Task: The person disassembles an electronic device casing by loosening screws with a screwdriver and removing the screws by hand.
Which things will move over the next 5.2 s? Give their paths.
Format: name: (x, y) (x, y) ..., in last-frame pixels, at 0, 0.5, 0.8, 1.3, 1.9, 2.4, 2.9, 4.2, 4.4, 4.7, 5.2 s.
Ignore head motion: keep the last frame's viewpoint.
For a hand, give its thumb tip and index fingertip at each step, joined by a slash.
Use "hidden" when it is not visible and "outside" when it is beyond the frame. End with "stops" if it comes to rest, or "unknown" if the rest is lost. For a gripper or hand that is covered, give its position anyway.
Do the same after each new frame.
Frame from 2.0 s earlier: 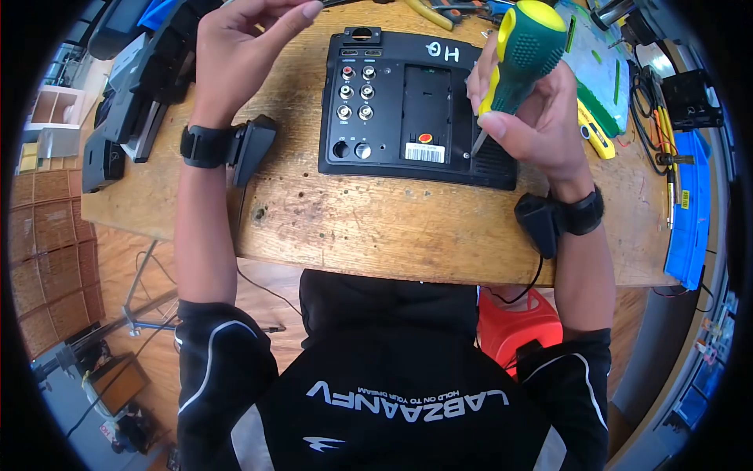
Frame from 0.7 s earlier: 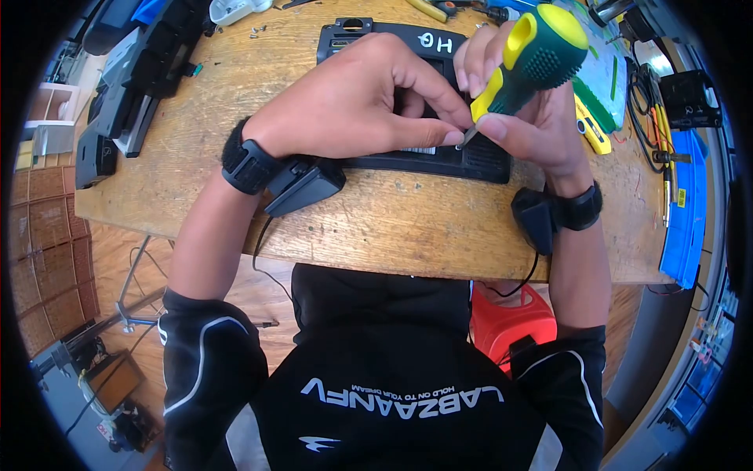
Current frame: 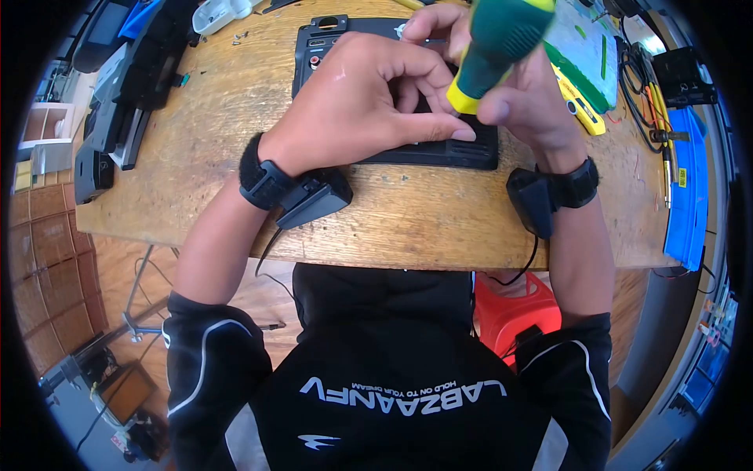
green and yellow screwdriver: (488, 57) (465, 56) (468, 57) (464, 54) (469, 54) (486, 62) (484, 60) (474, 61) (471, 58) (473, 57) (504, 55)
left hand: (458, 133)/(446, 105) (456, 132)/(442, 98) (453, 138)/(451, 114) (446, 135)/(438, 112) (453, 138)/(442, 116) (455, 143)/(440, 120) (459, 131)/(447, 109) (457, 137)/(446, 118) (458, 133)/(443, 114) (455, 133)/(439, 106) (433, 137)/(447, 120)
right hand: (488, 109)/(433, 11) (458, 114)/(411, 20) (517, 111)/(420, 45) (446, 99)/(417, 19) (484, 107)/(428, 33) (469, 98)/(425, 32) (486, 100)/(426, 27) (466, 109)/(418, 24) (468, 110)/(418, 22) (454, 110)/(415, 29) (516, 49)/(445, 8)

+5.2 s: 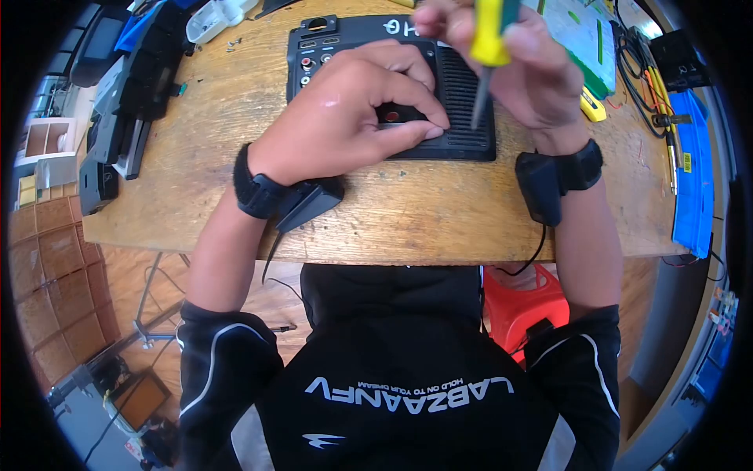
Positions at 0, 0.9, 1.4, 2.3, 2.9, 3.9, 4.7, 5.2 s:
green and yellow screwdriver: (491, 41) (500, 18) (497, 20) (496, 16) (495, 12) (493, 12) outside outside
left hand: (427, 130)/(440, 113) (432, 139)/(433, 115) (437, 133)/(429, 116) (352, 27)/(356, 14) (298, 22)/(301, 16) (339, 60)/(347, 46) (332, 74)/(336, 49) (334, 67)/(335, 37)
right hand: (501, 34)/outside (523, 5)/outside (524, 3)/outside (522, 0)/outside (522, 4)/outside (516, 6)/outside outside (309, 22)/outside

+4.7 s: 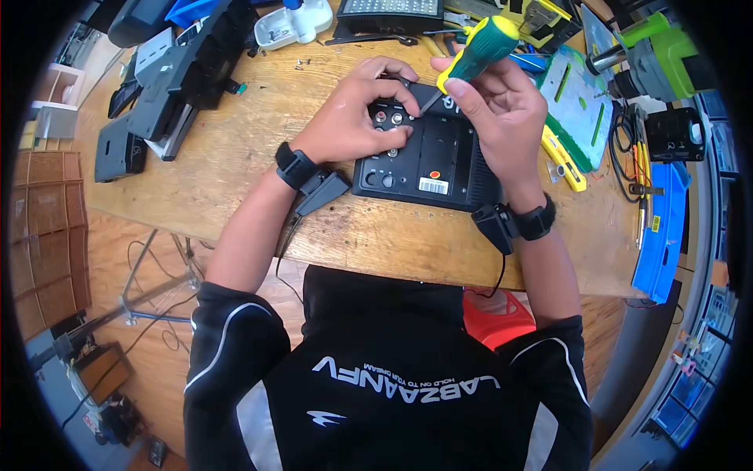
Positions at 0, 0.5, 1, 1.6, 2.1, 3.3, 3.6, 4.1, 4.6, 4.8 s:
green and yellow screwdriver: (467, 66) (438, 70) (444, 64) (440, 70) (428, 73) (429, 68) (436, 68) (444, 70) (441, 73) (424, 65)
left hand: (401, 131)/(409, 114) (403, 126)/(410, 102) (399, 119)/(411, 102) (412, 118)/(415, 92) (415, 116)/(419, 100) stops
right hand: (449, 83)/(457, 50) (410, 100)/(431, 58) (417, 97)/(441, 58) (392, 94)/(422, 41) (435, 88)/(419, 57) (428, 99)/(419, 63) (426, 106)/(416, 68) (428, 105)/(417, 67) (432, 102)/(419, 66) (433, 92)/(416, 65)

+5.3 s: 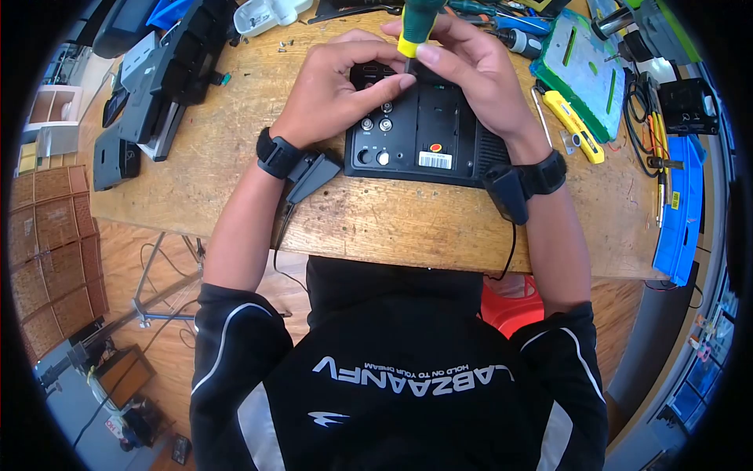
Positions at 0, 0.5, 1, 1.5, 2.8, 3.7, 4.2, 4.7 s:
green and yellow screwdriver: (415, 27) (408, 29) (409, 31) (420, 33) (444, 12) (500, 53) (504, 36) (509, 43)
left hand: (408, 85)/(406, 63) (404, 83)/(403, 63) (403, 84)/(406, 61) (408, 82)/(409, 63) (283, 42)/(276, 41) (341, 30)/(345, 17) (413, 112)/(419, 105) (428, 142)/(432, 129)
right hand: (422, 54)/(403, 29) (420, 53)/(405, 27) (421, 54)/(400, 28) (421, 57)/(400, 30) (446, 26)/(417, 33) (480, 69)/(472, 65) (488, 44)/(477, 43) (499, 50)/(480, 45)

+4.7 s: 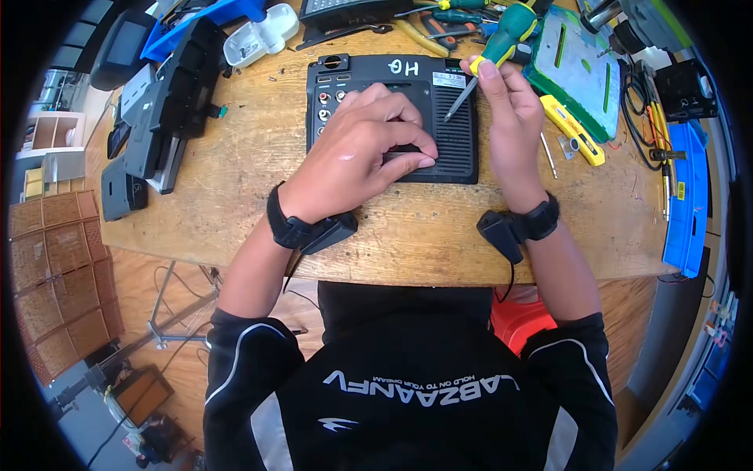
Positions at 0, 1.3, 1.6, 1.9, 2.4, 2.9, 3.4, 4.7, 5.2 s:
green and yellow screwdriver: (494, 54) (497, 61) (492, 80) (478, 102) (472, 109) (467, 115) (441, 111) (449, 116) (445, 105)
left hand: (421, 165)/(424, 152) (422, 161)/(407, 149) (423, 164)/(419, 149) (432, 181)/(428, 150) (434, 175)/(426, 148) (432, 164)/(425, 147) (424, 163)/(421, 146) (425, 160)/(422, 144) (424, 157)/(421, 143)
right hand: (485, 64)/(466, 59) (489, 67)/(470, 63) (491, 91)/(468, 80) (485, 108)/(466, 94) (469, 118)/(457, 104) (436, 146)/(440, 117) (429, 154)/(432, 144) (424, 153)/(433, 138) (426, 153)/(435, 137)

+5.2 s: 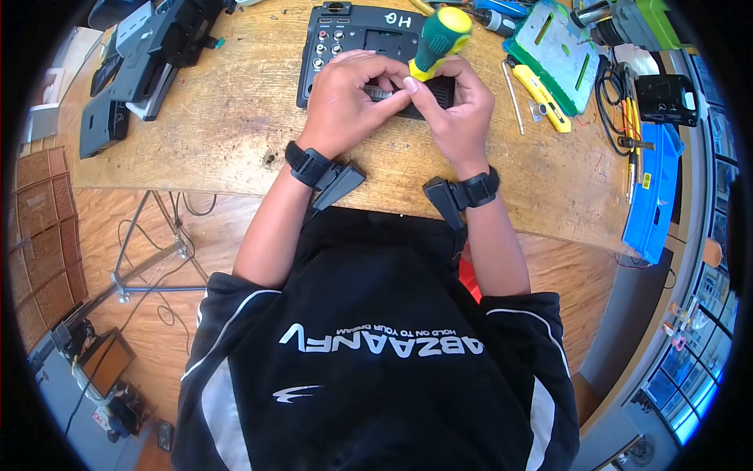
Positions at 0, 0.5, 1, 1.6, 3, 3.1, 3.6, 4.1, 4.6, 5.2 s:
green and yellow screwdriver: (432, 49) (432, 54) (431, 46) (434, 44) (481, 55) (481, 52) (482, 51) (479, 52) (476, 52) (510, 67)
left hand: (407, 89)/(406, 78) (407, 94)/(404, 77) (407, 96)/(405, 78) (409, 95)/(406, 78) (419, 96)/(415, 86) (418, 99)/(415, 86) (417, 109)/(417, 94) (325, 13)/(329, 5) outside outside/(260, 3)
right hand: (409, 86)/(419, 74) (404, 87)/(418, 76) (409, 87)/(418, 71) (412, 82)/(417, 72) (479, 62)/(469, 49) (479, 61)/(469, 48) (478, 59)/(468, 49) (475, 59)/(466, 49) (471, 60)/(463, 49) (506, 73)/(492, 56)

